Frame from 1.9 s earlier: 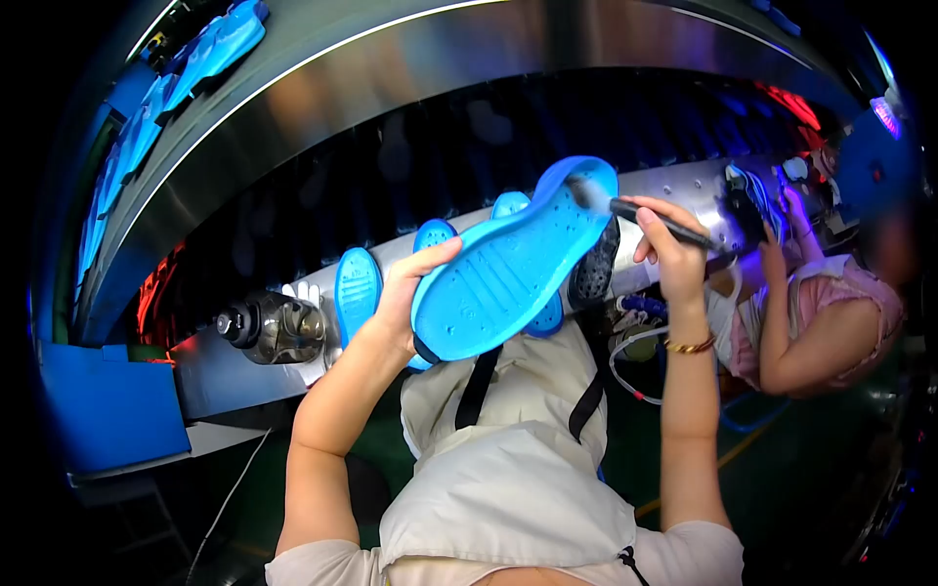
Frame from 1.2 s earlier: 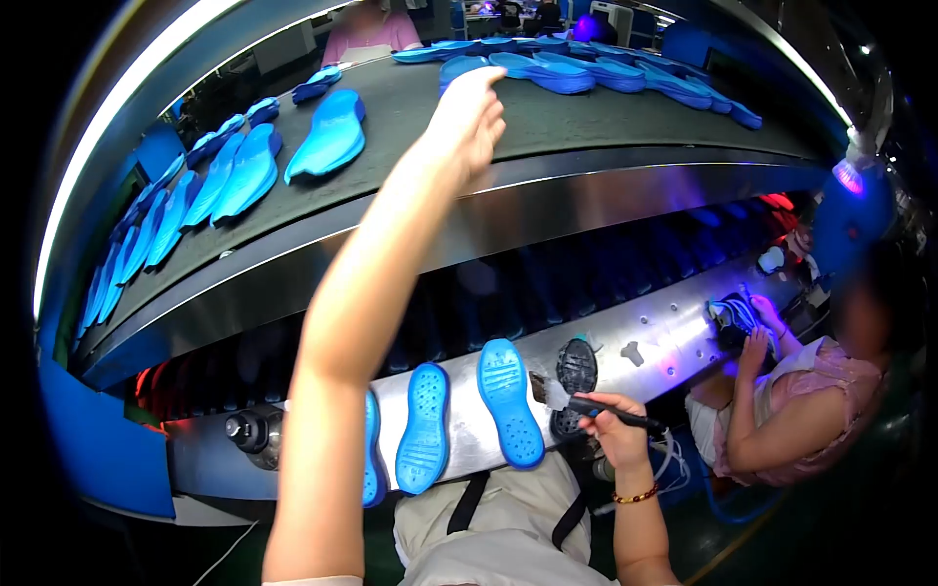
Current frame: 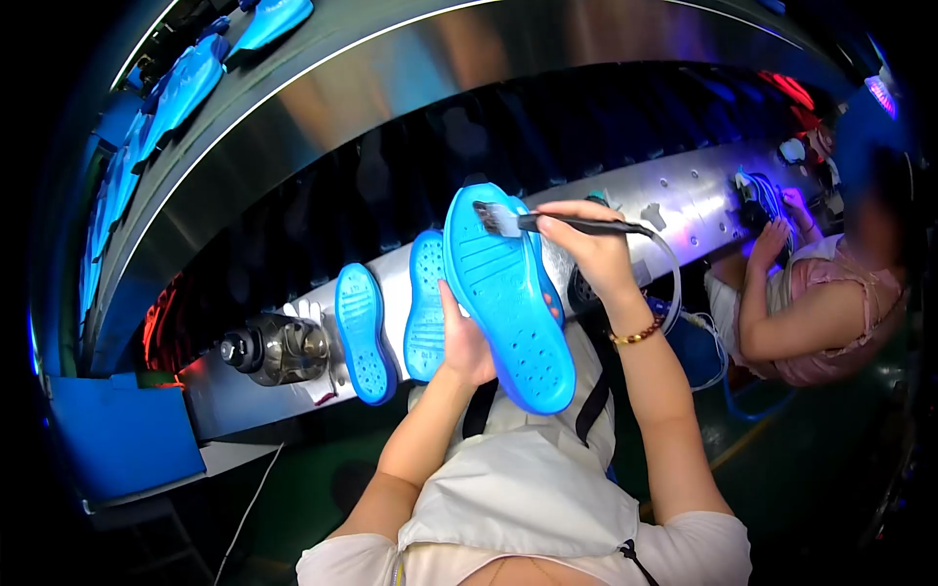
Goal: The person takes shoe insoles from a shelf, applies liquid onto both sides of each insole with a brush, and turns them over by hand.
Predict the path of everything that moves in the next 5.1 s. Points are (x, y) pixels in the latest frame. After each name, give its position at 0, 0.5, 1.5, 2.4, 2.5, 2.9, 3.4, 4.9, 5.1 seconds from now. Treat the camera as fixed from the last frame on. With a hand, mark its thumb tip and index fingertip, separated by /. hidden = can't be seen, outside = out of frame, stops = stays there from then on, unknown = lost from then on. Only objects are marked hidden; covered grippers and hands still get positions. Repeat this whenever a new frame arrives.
black-handled brush: (560, 223) (574, 258) (570, 350) (598, 354) (592, 360) (603, 358) (565, 353) (535, 362) (539, 415)
blue shoe insole: (507, 297) (497, 299) (409, 238) (514, 318) (512, 314) (458, 277) (460, 290) (460, 186) (498, 207)
left hand: (435, 280)/(529, 269) (432, 273)/(532, 268) (324, 249)/(425, 194) (466, 290)/(498, 304) (449, 283)/(483, 296) (391, 261)/(433, 254) (381, 251)/(459, 227) (363, 214)/(432, 197) (388, 210)/(450, 209)
right hand: (535, 224)/(529, 212) (547, 265)/(537, 249) (569, 356)/(555, 333) (583, 370)/(565, 359) (586, 373)/(570, 365) (596, 371)/(586, 351) (549, 369)/(537, 352) (527, 377)/(520, 361) (520, 425)/(514, 419)

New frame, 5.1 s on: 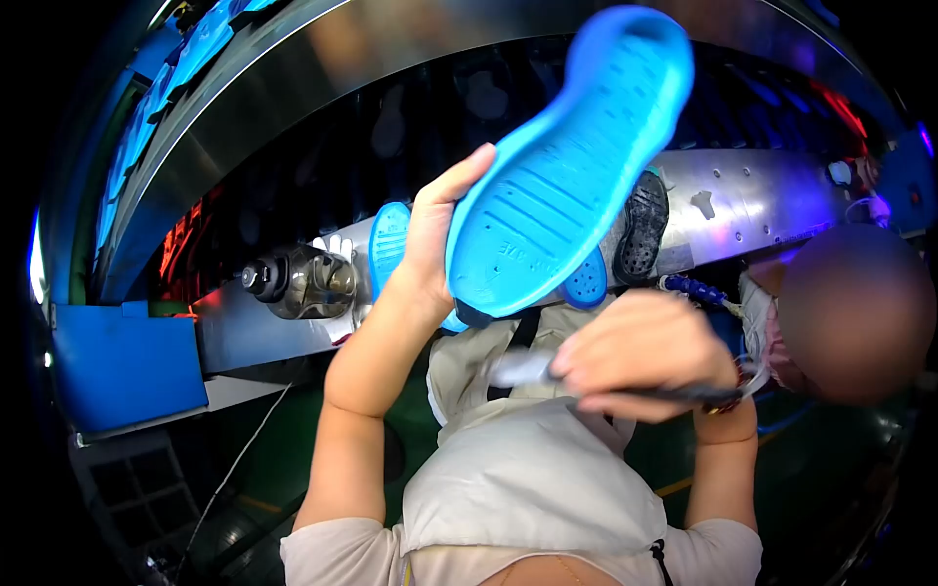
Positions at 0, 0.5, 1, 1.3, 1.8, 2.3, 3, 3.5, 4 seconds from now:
black-handled brush: (608, 381) (647, 369) (674, 249) (684, 276) (695, 238) (713, 248) (665, 177) (653, 295) (658, 237)
blue shoe insole: (569, 168) (571, 271) (572, 236) (557, 179) outside stops
blue shoe insole: hidden hidden hidden hidden hidden outside (576, 223) (547, 224) (580, 230)
left hand: (472, 144)/(538, 153) (558, 230)/(565, 251) (529, 204)/(577, 225) (476, 155)/(529, 164) unknown
right hand: (584, 390)/(584, 383) (643, 361)/(622, 357) (665, 256)/(650, 237) (692, 280)/(674, 259) (703, 238)/(686, 221) (713, 257)/(710, 234) (658, 178)/(648, 162) (629, 307)/(619, 292) (644, 249)/(632, 228)

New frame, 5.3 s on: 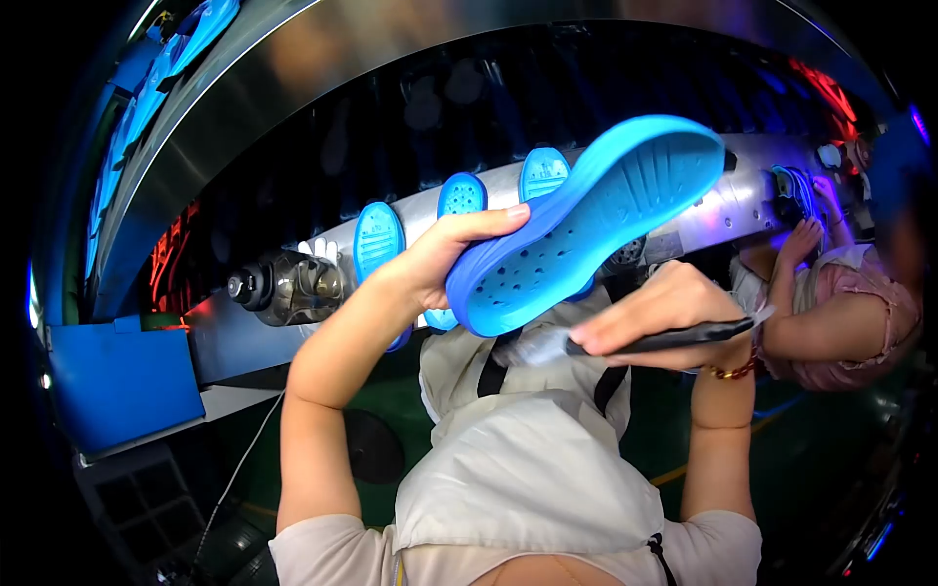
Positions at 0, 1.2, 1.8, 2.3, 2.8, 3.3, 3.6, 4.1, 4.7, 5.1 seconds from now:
black-handled brush: (623, 341) (585, 340) (603, 334) (598, 276) (592, 268) (612, 299) (630, 271) (594, 233) (651, 208) (636, 204)
blue shoe insole: (583, 224) (485, 216) (443, 168) (491, 138) (499, 123) (540, 230) (520, 240) (516, 199) outside outside
left hand: (511, 195)/(552, 216) (420, 176)/(505, 162) (347, 139)/(465, 96) (406, 159)/(484, 130) (408, 110)/(487, 98) (493, 159)/(525, 191) (505, 181)/(524, 216) (471, 151)/(510, 165) outside unknown
right hand: (613, 360)/(599, 348) (568, 335)/(561, 321) (585, 351)/(574, 331) (590, 298)/(583, 268) (582, 283)/(574, 253) (592, 312)/(573, 299) (615, 285)/(601, 268) (593, 246)/(567, 220) (678, 216)/(648, 192) (652, 205)/(632, 187)

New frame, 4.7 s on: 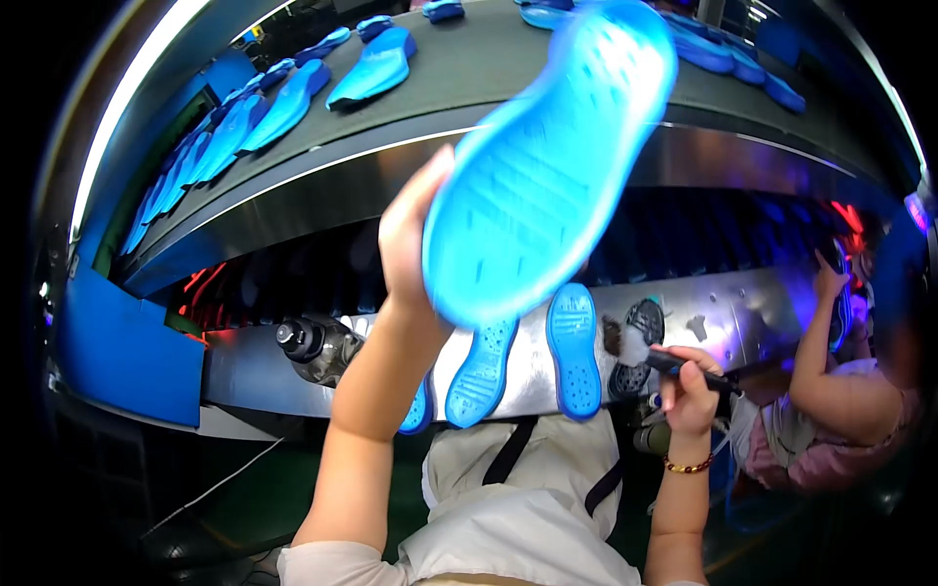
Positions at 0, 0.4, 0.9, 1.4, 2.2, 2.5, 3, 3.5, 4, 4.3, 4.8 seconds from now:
black-handled brush: (667, 362) (663, 357) (673, 361) (713, 341) (615, 431) (633, 392) (627, 409) (638, 387) (650, 413) (663, 408) (676, 418)
blue shoe insole: (545, 168) (450, 51) stops
blue shoe insole: hidden (589, 14) (590, 28) (555, 189) (542, 345) (569, 356) (535, 309) (550, 276) (624, 351) (597, 380) (556, 350)
left hand: (438, 158)/(509, 143) (642, 12)/(629, 23) (627, 40)/(604, 39) (494, 289)/(530, 243) (488, 313)/(555, 315) (513, 312)/(583, 312) (467, 293)/(561, 280) (477, 299)/(563, 281) (566, 323)/(596, 334) (576, 340)/(586, 358) (501, 293)/(553, 312)
right hand: (687, 368)/(666, 350) (675, 357)/(662, 343) (673, 364)/(673, 345) (723, 352)/(719, 325) (592, 438)/(587, 425) (615, 393)/(607, 373) (615, 423)/(611, 403) (636, 408)/(628, 384) (638, 436)/(631, 417) (652, 421)/(641, 405) (667, 429)/(665, 406)

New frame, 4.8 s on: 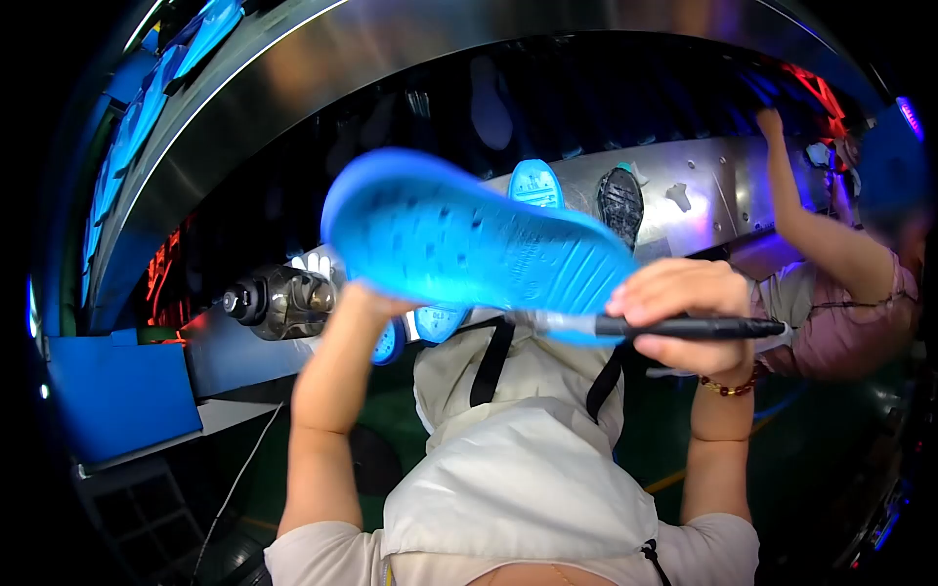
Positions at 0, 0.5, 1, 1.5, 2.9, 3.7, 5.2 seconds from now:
black-handled brush: (645, 325) (605, 319) (599, 373) (606, 295) (671, 298) (681, 222) (705, 233)
blue shoe insole: (481, 246) (496, 257) (450, 215) (492, 162) (544, 259) outside outside
left hand: (399, 193)/(469, 201) (414, 197)/(516, 191) (341, 180)/(458, 135) (381, 218)/(501, 151) (504, 220)/(547, 233) outside outside
right hand: (635, 339)/(628, 311) (588, 339)/(579, 315) (581, 389)/(575, 376) (616, 309)/(605, 280) (651, 320)/(638, 292) (699, 223)/(677, 207) (722, 234)/(710, 219)

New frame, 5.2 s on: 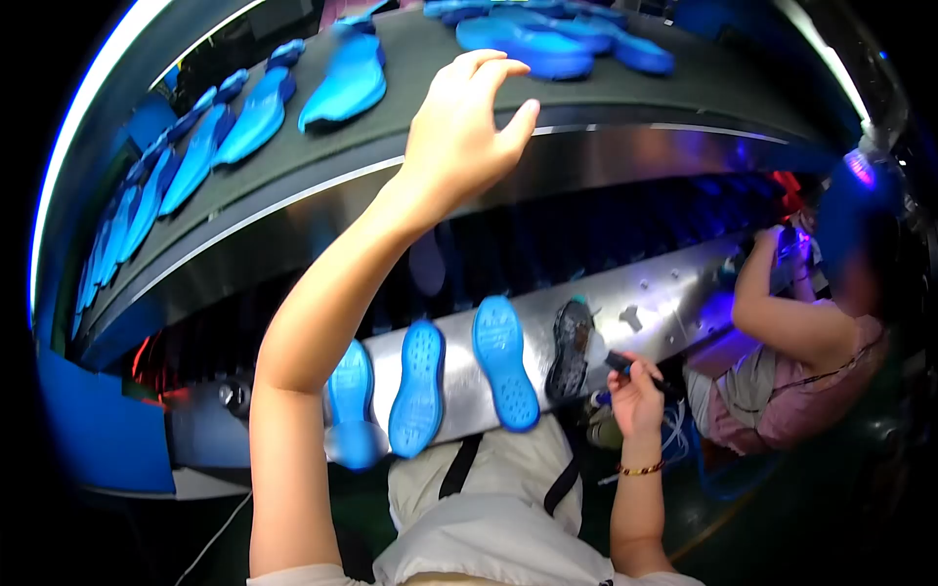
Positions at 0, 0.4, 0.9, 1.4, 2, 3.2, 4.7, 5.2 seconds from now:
black-handled brush: (623, 365) (627, 349) (615, 329) (612, 359) (584, 370) (515, 418) (560, 454) (579, 431)
blue shoe insole: (525, 47) (515, 37) (646, 57) hidden hidden hidden hidden hidden
blue shoe insole: (352, 403) (352, 403) (352, 403) (352, 403) (341, 404) (463, 375) (515, 400) (485, 410)
left hand: (532, 108)/(519, 70) (576, 64)/(561, 51) (640, 80)/(642, 54) (342, 417)/(314, 413) (292, 446)/(356, 413) (400, 344)/(482, 335) (464, 374)/(496, 393) (422, 374)/(452, 386)
right hand: (638, 364)/(628, 352) (636, 350)/(626, 338) (623, 328)/(613, 316) (624, 356)/(610, 348) (593, 374)/(582, 351) (503, 424)/(490, 407) (554, 467)/(543, 458) (566, 451)/(558, 437)

